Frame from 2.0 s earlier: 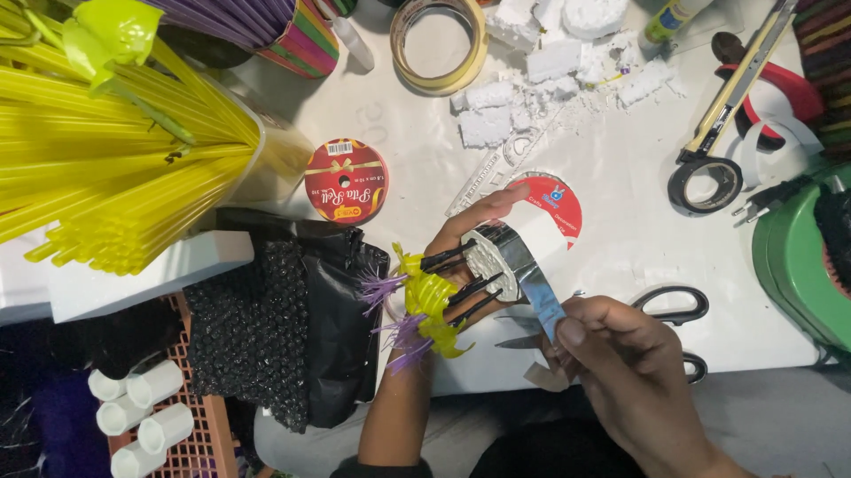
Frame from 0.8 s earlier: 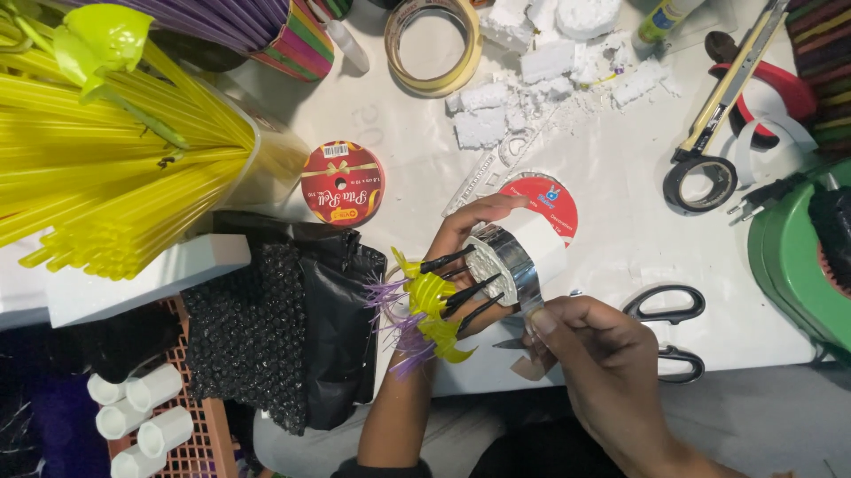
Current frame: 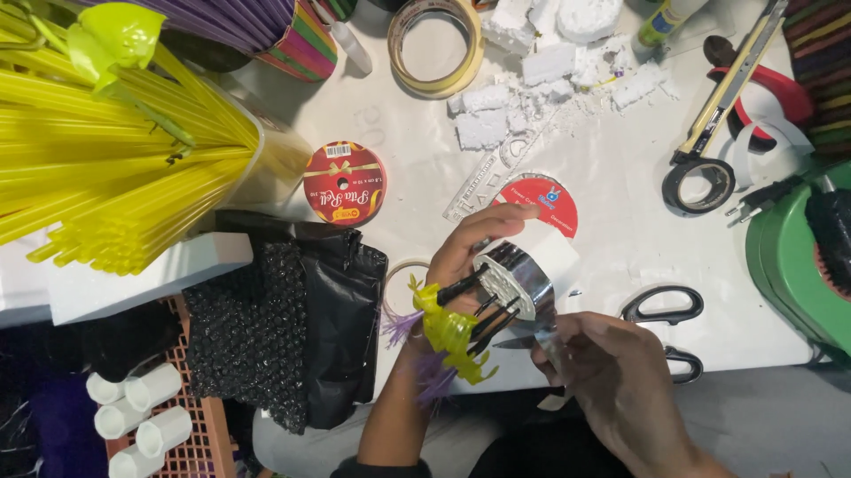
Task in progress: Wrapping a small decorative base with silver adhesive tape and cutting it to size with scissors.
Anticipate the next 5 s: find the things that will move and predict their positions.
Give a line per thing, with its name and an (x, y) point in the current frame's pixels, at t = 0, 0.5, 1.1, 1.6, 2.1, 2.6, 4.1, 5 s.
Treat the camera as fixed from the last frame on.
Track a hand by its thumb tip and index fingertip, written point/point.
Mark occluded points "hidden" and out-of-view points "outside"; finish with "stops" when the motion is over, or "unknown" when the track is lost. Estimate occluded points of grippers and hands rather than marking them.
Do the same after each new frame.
small white pot with yellow and purple straw flowers: (503, 284) (497, 284) (482, 269) (488, 277) (488, 271) (482, 261) (481, 277) (480, 287)
strip of silver adhesive tape: (543, 300) (531, 288) (514, 270) (521, 271) (527, 267) (517, 268) (524, 295) (541, 293)
left hand: (515, 300)/(518, 228) (543, 319)/(515, 228) (527, 291)/(496, 212) (508, 296)/(503, 219) (511, 270)/(506, 216) (520, 290)/(479, 209) (509, 304)/(497, 235) (525, 322)/(498, 248)
right hand: (583, 319)/(563, 339) (617, 357)/(627, 287) (549, 417)/(536, 299) (533, 419)/(532, 290) (548, 366)/(546, 246) (525, 313)/(516, 293) (554, 341)/(539, 349) (601, 331)/(588, 361)

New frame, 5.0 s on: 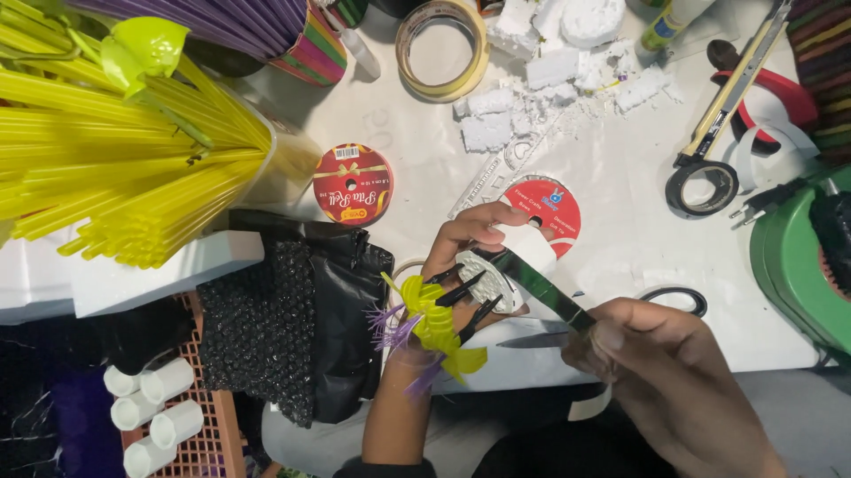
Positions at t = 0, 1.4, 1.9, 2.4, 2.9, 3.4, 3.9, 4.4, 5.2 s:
small white pot with yellow and purple straw flowers: (481, 283) (483, 280) (485, 280) (488, 276) (487, 274) (486, 283) (485, 301) (480, 290) (487, 307)
strip of silver adhesive tape: (543, 291) (521, 292) (521, 289) (525, 283) (522, 283) (523, 289) (525, 294) (523, 297) (520, 316)
left hand: (526, 318)/(499, 245) (525, 301)/(494, 242) (528, 294)/(494, 243) (528, 291)/(495, 234) (532, 286)/(490, 236) (531, 308)/(492, 247) (459, 289)/(487, 255) (529, 317)/(519, 262) (497, 325)/(516, 297)
right hand: (601, 328)/(589, 358) (533, 325)/(522, 329) (531, 320)/(522, 332) (534, 311)/(525, 326) (532, 311)/(524, 322) (538, 320)/(528, 334) (543, 327)/(533, 339) (538, 322)/(528, 340) (536, 333)/(525, 349)

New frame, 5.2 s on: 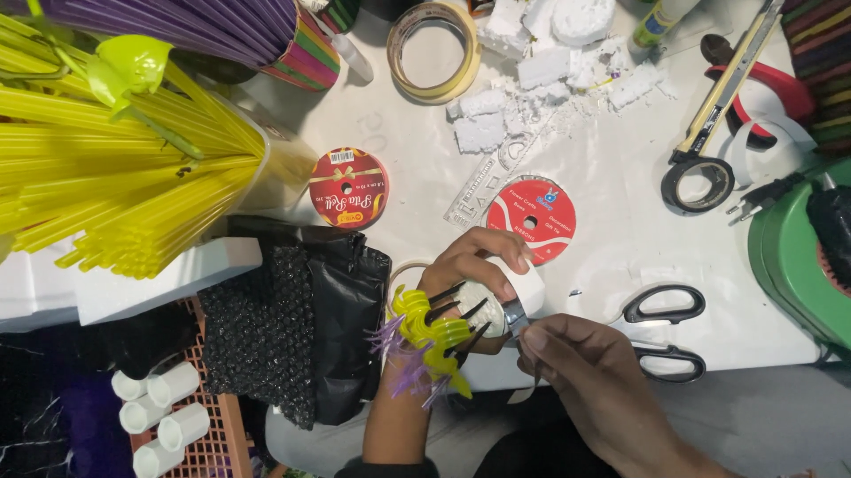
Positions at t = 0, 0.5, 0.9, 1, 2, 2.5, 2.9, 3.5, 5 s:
small white pot with yellow and purple straw flowers: (479, 308) (474, 310) (474, 311) (472, 310) (463, 297) (463, 292) stops
strip of silver adhesive tape: (516, 316) (513, 316) (519, 315) (518, 314) (510, 304) (504, 301) (501, 304) (503, 298) (504, 297)
left hand: (488, 326)/(508, 297) (508, 343)/(506, 302) (472, 309)/(508, 298) (503, 319)/(508, 298) (470, 306)/(486, 278) (513, 322)/(481, 274) (516, 316)/(478, 277) (515, 323)/(484, 276) (520, 318)/(486, 271)
right hand: (532, 332)/(521, 348) (529, 334)/(517, 340) (536, 339)/(521, 327) (538, 341)/(521, 326) (543, 339)/(530, 344) (523, 332)/(516, 334) (516, 334)/(510, 339) (516, 330)/(511, 331) (515, 329)/(535, 299)

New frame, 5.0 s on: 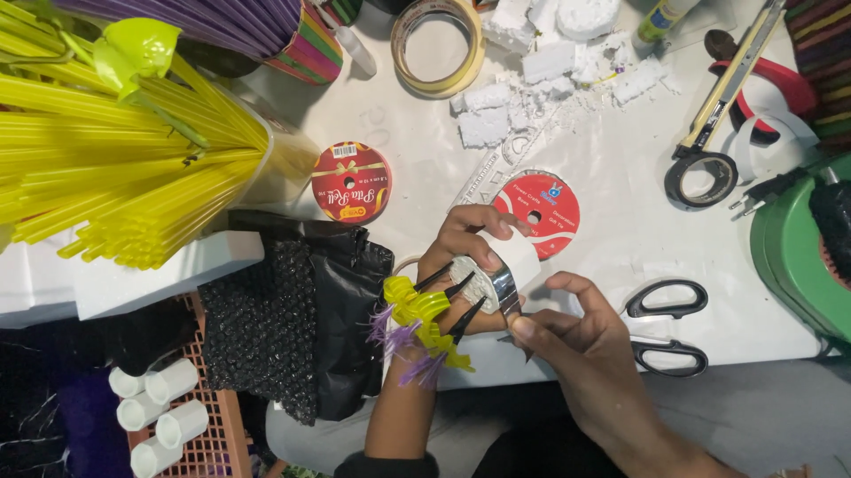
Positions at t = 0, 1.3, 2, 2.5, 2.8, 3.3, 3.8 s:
small white pot with yellow and purple straw flowers: (473, 285) (475, 283) (480, 272) (488, 275) stops
strip of silver adhesive tape: (507, 292) (515, 291) (525, 282) (536, 280) (533, 272) stops
left hand: (524, 313)/(491, 265) (506, 274)/(500, 261) (516, 308)/(502, 237) (486, 272)/(500, 237) (512, 292)/(491, 237) (497, 305)/(491, 241) (499, 291)/(494, 241)
right hand: (518, 324)/(537, 295) (530, 331)/(502, 287) (543, 329)/(545, 254) (555, 315)/(570, 232) (548, 309)/(575, 265) (545, 322)/(575, 296) (539, 331)/(535, 283)

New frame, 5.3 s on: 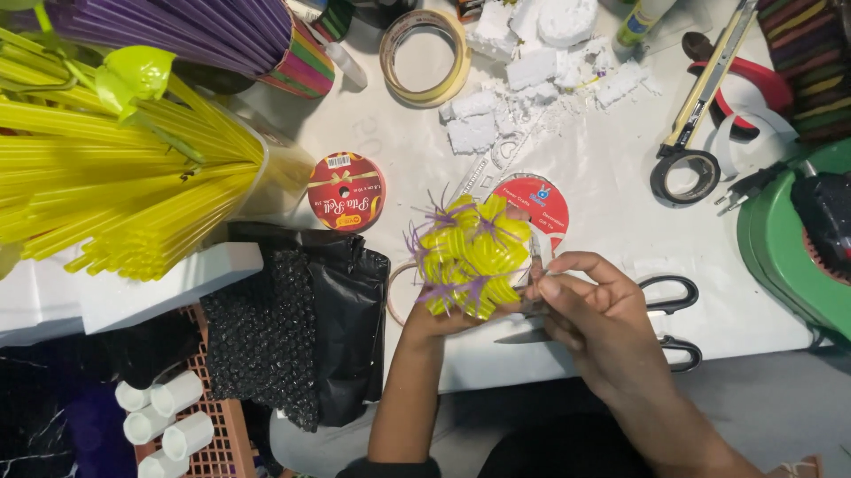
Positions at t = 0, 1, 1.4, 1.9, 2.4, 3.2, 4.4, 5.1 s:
small white pot with yellow and purple straw flowers: (487, 258) (490, 273) (499, 284) (498, 285) (496, 291) stops
strip of silver adhesive tape: (536, 262) (525, 266) (530, 279) (538, 291) (531, 291) (518, 293) (522, 287) (518, 294)
left hand: (513, 260)/(518, 216) (477, 268)/(498, 236) (479, 292)/(504, 251) (498, 288)/(516, 261) (484, 294)/(517, 272) (499, 293)/(509, 280) (516, 280)/(510, 249) (505, 290)/(502, 260)
right hand: (546, 285)/(550, 273) (539, 298)/(535, 289) (550, 306)/(544, 313) (570, 308)/(561, 321) (559, 313)/(549, 326) (530, 320)/(528, 326) (540, 314)/(537, 321) (547, 313)/(542, 334)

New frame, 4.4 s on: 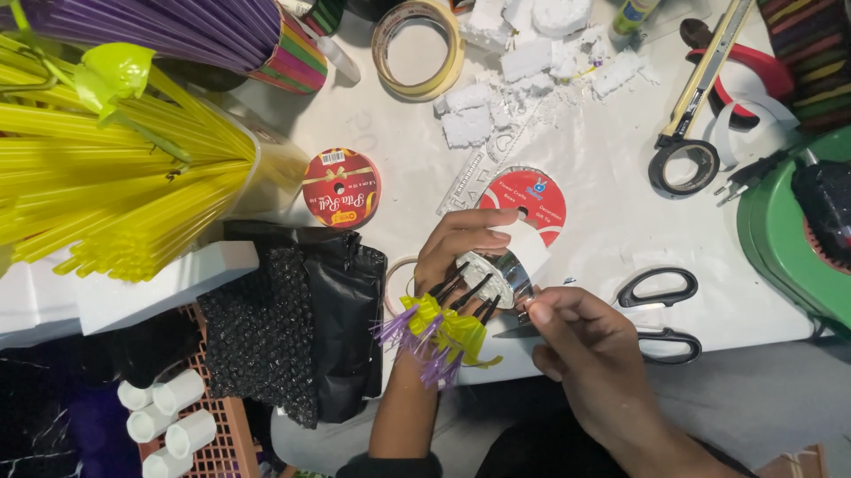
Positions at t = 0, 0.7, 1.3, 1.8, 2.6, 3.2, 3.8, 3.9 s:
small white pot with yellow and purple straw flowers: (484, 280) (484, 286) (479, 282) (486, 266) (481, 257) stops
strip of silver adhesive tape: (519, 280) (515, 288) (511, 279) (515, 256) (510, 243) (510, 251) (505, 244) (505, 245)
left hand: (511, 273)/(504, 242) (499, 284)/(497, 253) (535, 289)/(481, 242) (537, 278)/(488, 224) (529, 269)/(482, 217) (532, 276)/(482, 215) (520, 272)/(477, 219) (521, 272)/(480, 218)
right hand: (537, 307)/(534, 315) (544, 306)/(539, 327) (540, 310)/(535, 310) (534, 290)/(529, 283) (523, 275)/(523, 266) (532, 280)/(527, 274) (516, 276)/(517, 268) (515, 275)/(516, 268)

